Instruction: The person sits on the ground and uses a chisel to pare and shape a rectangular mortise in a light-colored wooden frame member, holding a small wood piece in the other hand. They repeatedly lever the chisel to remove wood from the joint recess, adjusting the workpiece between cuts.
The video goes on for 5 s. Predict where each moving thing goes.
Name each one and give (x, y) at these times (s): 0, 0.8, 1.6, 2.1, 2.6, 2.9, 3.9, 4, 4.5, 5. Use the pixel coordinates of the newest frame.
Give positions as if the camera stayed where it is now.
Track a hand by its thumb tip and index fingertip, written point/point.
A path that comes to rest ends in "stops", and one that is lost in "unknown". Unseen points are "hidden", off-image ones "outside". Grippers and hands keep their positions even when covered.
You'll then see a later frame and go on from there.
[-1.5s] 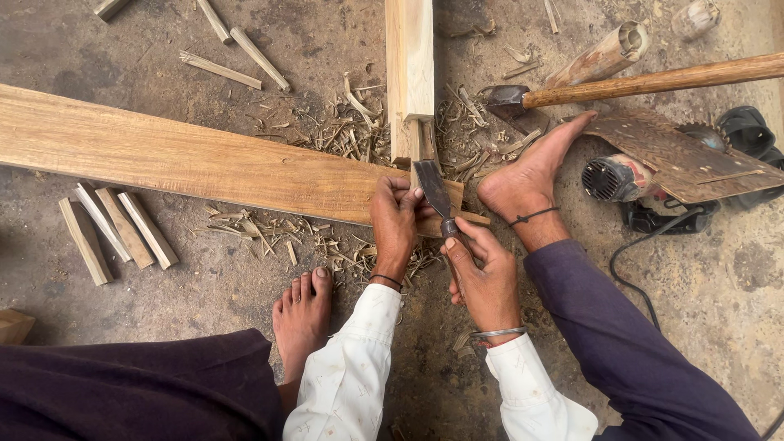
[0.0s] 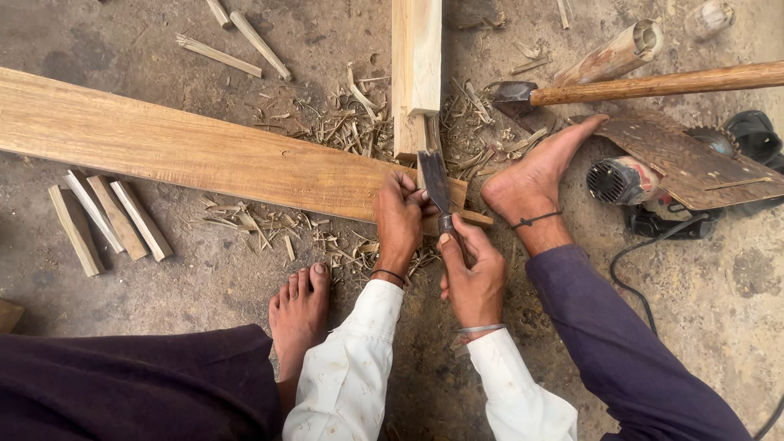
wood-handled chisel: (445, 217) (447, 228) (442, 180) (438, 185) (480, 187) (445, 219) (437, 191) (438, 193) (447, 227) (442, 182)
right hand: (442, 240)/(447, 218) (446, 244)/(451, 222) (441, 203)/(445, 185) (437, 200)/(442, 182) (479, 208)/(486, 188) (443, 248)/(451, 218) (436, 218)/(444, 193) (437, 218)/(445, 192) (448, 242)/(454, 214) (439, 202)/(447, 177)

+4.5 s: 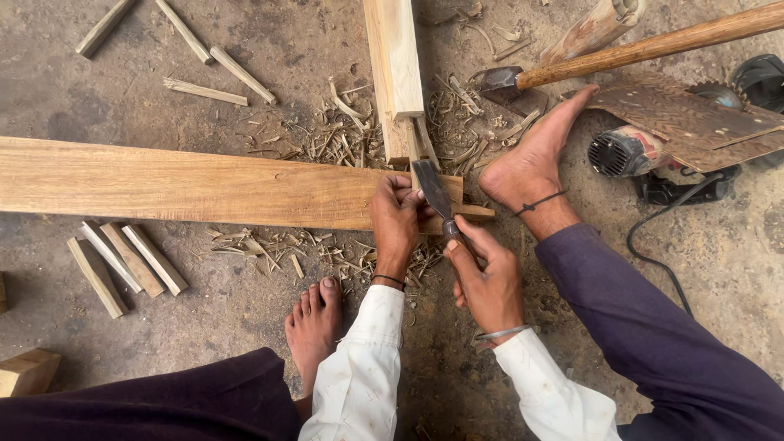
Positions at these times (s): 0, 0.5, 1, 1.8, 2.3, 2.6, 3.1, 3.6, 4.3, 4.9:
wood-handled chisel: (447, 223) (435, 180) (435, 192) (446, 176) (451, 228) (444, 219) (446, 233) (444, 221) (440, 184) (448, 204)
right hand: (450, 238)/(453, 209) (434, 200)/(440, 173) (439, 217)/(443, 192) (453, 183)/(456, 164) (454, 247)/(455, 219) (448, 238)/(450, 214) (455, 263)/(455, 237) (443, 229)/(446, 205) (441, 198)/(443, 176) (460, 222)/(458, 205)

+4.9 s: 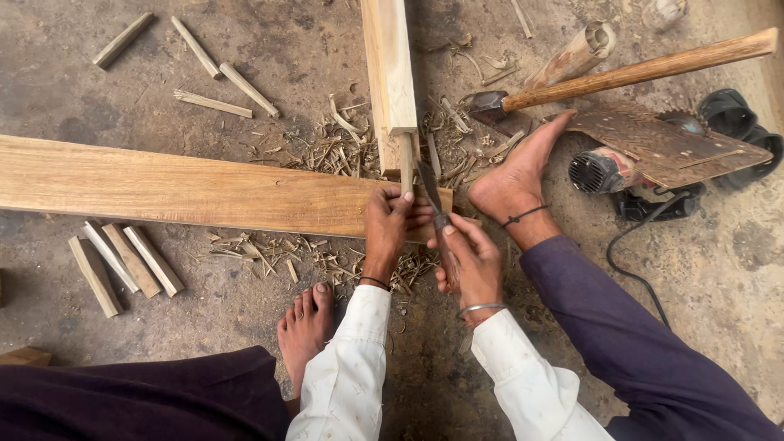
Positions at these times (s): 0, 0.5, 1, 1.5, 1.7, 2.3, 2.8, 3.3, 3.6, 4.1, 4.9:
wood-handled chisel: (439, 216) (437, 238) (438, 245) (434, 237) (429, 213) (431, 222) (441, 243) (434, 230) (435, 219) (431, 216) (427, 200)
right hand: (450, 233)/(448, 217) (441, 261)/(444, 236) (442, 272)/(446, 246) (433, 255)/(438, 228) (429, 232)/(434, 207) (433, 243)/(436, 218) (441, 262)/(443, 236) (437, 256)/(439, 232) (438, 241)/(442, 218) (432, 226)/(435, 207) (431, 207)/(434, 187)

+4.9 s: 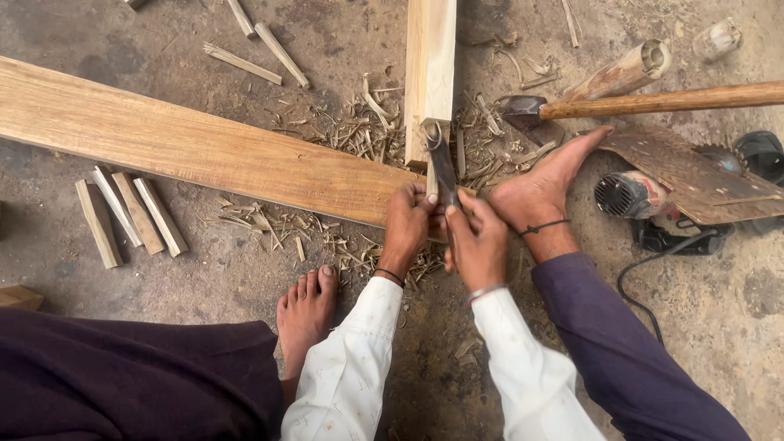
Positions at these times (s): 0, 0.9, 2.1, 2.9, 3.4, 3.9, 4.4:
wood-handled chisel: (450, 197) (459, 213) (458, 204) (456, 243) (454, 212) (455, 191) (451, 189)
right hand: (453, 205)/(458, 185) (459, 237)/(464, 215) (462, 215)/(464, 201) (456, 259)/(461, 237) (454, 232)/(459, 214) (454, 209)/(459, 193) (451, 196)/(457, 181)

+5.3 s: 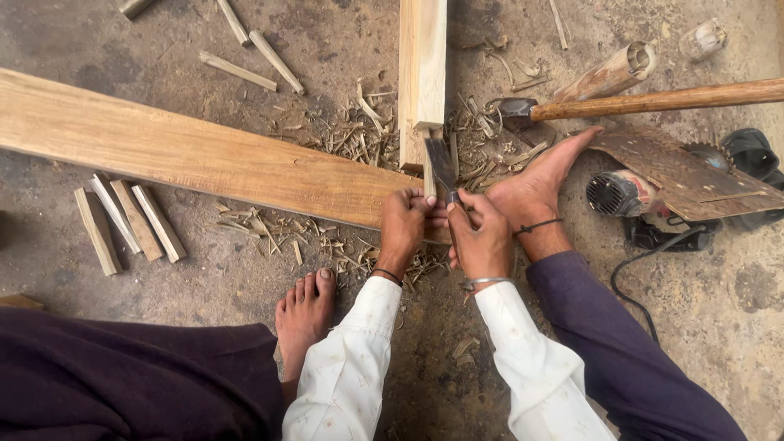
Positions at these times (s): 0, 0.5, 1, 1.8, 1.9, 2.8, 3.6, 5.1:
wood-handled chisel: (452, 194) (452, 199) (453, 184) (451, 231) (454, 240) (449, 216) (453, 246) (453, 231)
right hand: (452, 214)/(458, 199) (448, 201)/(453, 187) (461, 195)/(463, 182) (453, 251)/(456, 230) (456, 263)/(460, 241) (449, 230)/(452, 212) (456, 264)/(457, 245) (455, 242)/(457, 223)

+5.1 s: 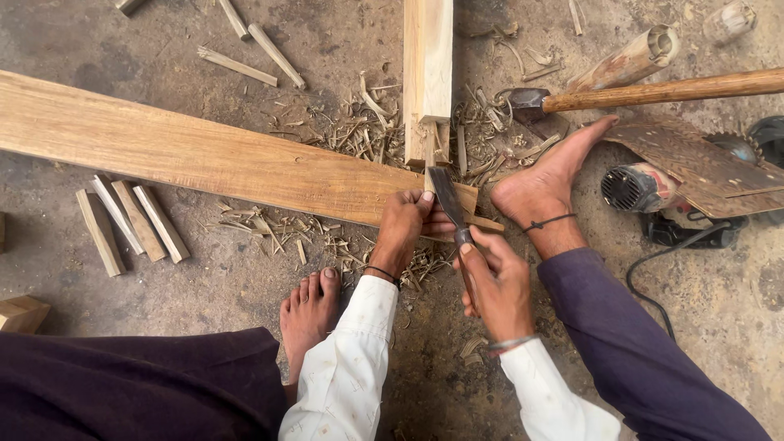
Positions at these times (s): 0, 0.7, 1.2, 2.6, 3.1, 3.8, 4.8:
wood-handled chisel: (461, 228) (458, 186) (473, 189) (456, 195) (454, 176) (454, 176) (455, 230)
right hand: (463, 240)/(465, 219) (462, 201)/(465, 185) (489, 195)/(484, 184) (458, 209)/(460, 195) (453, 191)/(458, 182) (453, 188)/(457, 178) (458, 244)/(459, 227)

